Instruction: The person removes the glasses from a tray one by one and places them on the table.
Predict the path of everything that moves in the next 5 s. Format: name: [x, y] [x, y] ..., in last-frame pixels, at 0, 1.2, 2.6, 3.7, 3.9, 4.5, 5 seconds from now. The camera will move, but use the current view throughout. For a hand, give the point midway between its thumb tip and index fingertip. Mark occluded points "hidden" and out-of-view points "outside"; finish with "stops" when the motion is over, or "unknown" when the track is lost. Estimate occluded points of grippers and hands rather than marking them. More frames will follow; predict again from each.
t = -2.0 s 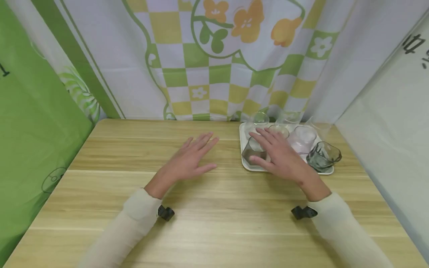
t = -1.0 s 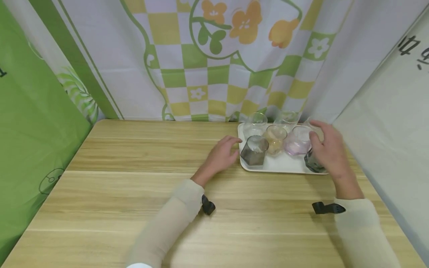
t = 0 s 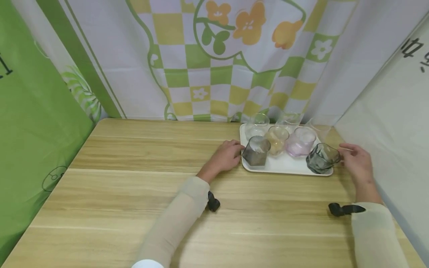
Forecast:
white rectangular tray: [286, 150] [286, 150] [286, 150] [261, 151] [255, 150] [241, 150] [237, 150]
smoky gray glass: [256, 151] [256, 151] [255, 152] [229, 152] [224, 152] [209, 153] [205, 154]
amber glass: [277, 140] [277, 140] [276, 141] [251, 141] [245, 141] [230, 142] [227, 142]
clear faceted glass: [257, 126] [257, 126] [257, 126] [234, 126] [228, 126] [214, 127] [211, 127]
pink glass: [300, 142] [300, 142] [300, 142] [275, 142] [270, 143] [255, 142] [251, 142]
dark green textured glass: [322, 159] [322, 159] [322, 159] [297, 159] [290, 159] [276, 159] [272, 158]
clear textured glass: [289, 124] [289, 124] [289, 124] [265, 122] [260, 123] [245, 124] [242, 124]
clear smooth glass: [318, 130] [318, 130] [319, 130] [293, 132] [287, 131] [272, 131] [269, 130]
left hand: [246, 151] [245, 152] [245, 152] [221, 153] [216, 153] [200, 150] [197, 151]

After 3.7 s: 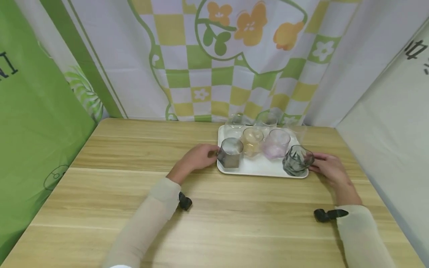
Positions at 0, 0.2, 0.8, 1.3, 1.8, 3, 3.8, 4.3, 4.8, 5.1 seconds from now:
white rectangular tray: [261, 152] [256, 151] [242, 151] [238, 151] stops
smoky gray glass: [230, 153] [224, 153] [210, 153] [206, 154] [206, 154] [206, 154] [200, 149] [178, 138] [151, 130] [141, 128]
amber glass: [251, 142] [246, 142] [231, 142] [227, 142] stops
clear faceted glass: [235, 127] [229, 127] [214, 127] stops
pink glass: [276, 144] [270, 144] [256, 143] [252, 143] stops
dark green textured glass: [298, 161] [291, 160] [277, 160] [273, 159] stops
clear textured glass: [265, 124] [260, 124] [246, 125] stops
clear smooth glass: [294, 133] [288, 133] [273, 132] stops
left hand: [222, 154] [216, 154] [201, 151] [197, 151] [197, 147] [211, 149] [205, 144] [183, 133] [155, 124] [144, 123]
right hand: [308, 156] [303, 156] [288, 154] [284, 153] stops

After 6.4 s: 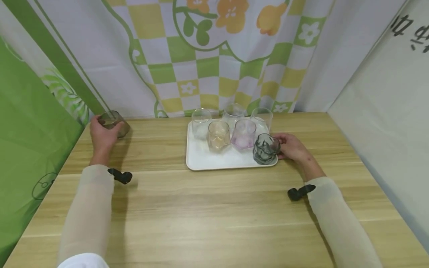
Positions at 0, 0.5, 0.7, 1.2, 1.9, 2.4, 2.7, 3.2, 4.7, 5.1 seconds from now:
left hand: [115, 118] [118, 112] [133, 112] [176, 121] [211, 131] [219, 131] stops

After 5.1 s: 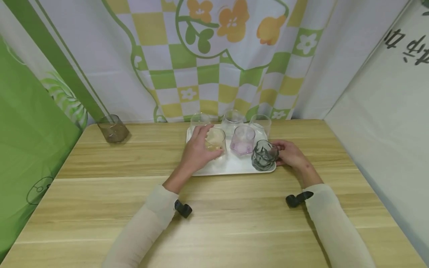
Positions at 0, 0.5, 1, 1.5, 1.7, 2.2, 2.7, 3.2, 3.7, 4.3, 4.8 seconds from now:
amber glass: [214, 142] [201, 140] [171, 133] [145, 131] [135, 131] [132, 130] [134, 129] [136, 129] stops
left hand: [221, 137] [208, 135] [178, 127] [150, 123] [141, 123] [137, 124] [140, 123] [141, 123] [141, 123] [141, 123] [146, 119]

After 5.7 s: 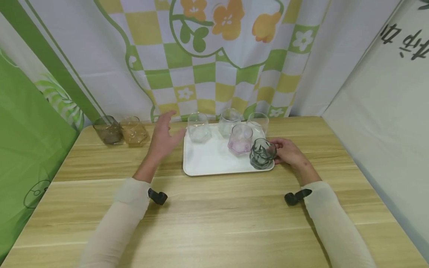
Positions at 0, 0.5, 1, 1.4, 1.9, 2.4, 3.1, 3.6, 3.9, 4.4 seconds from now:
clear faceted glass: [199, 127] [199, 127] [199, 127] [199, 128] [200, 127] [198, 128] [192, 126] [176, 126] [171, 125] [162, 128]
left hand: [184, 120] [196, 122] [200, 121] [201, 121] [201, 122] [200, 122] [193, 120] [179, 121] [173, 121] [165, 122]

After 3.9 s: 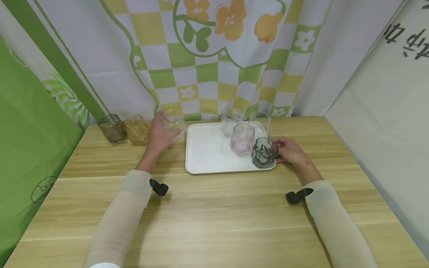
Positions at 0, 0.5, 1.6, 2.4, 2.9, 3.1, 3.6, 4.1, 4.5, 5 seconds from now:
clear faceted glass: [174, 124] [165, 127] [163, 127] [163, 127] [159, 126] stops
left hand: [176, 120] [168, 121] [164, 121] [163, 120] [160, 120] [159, 120] [166, 120] [192, 123] [218, 131] [238, 134]

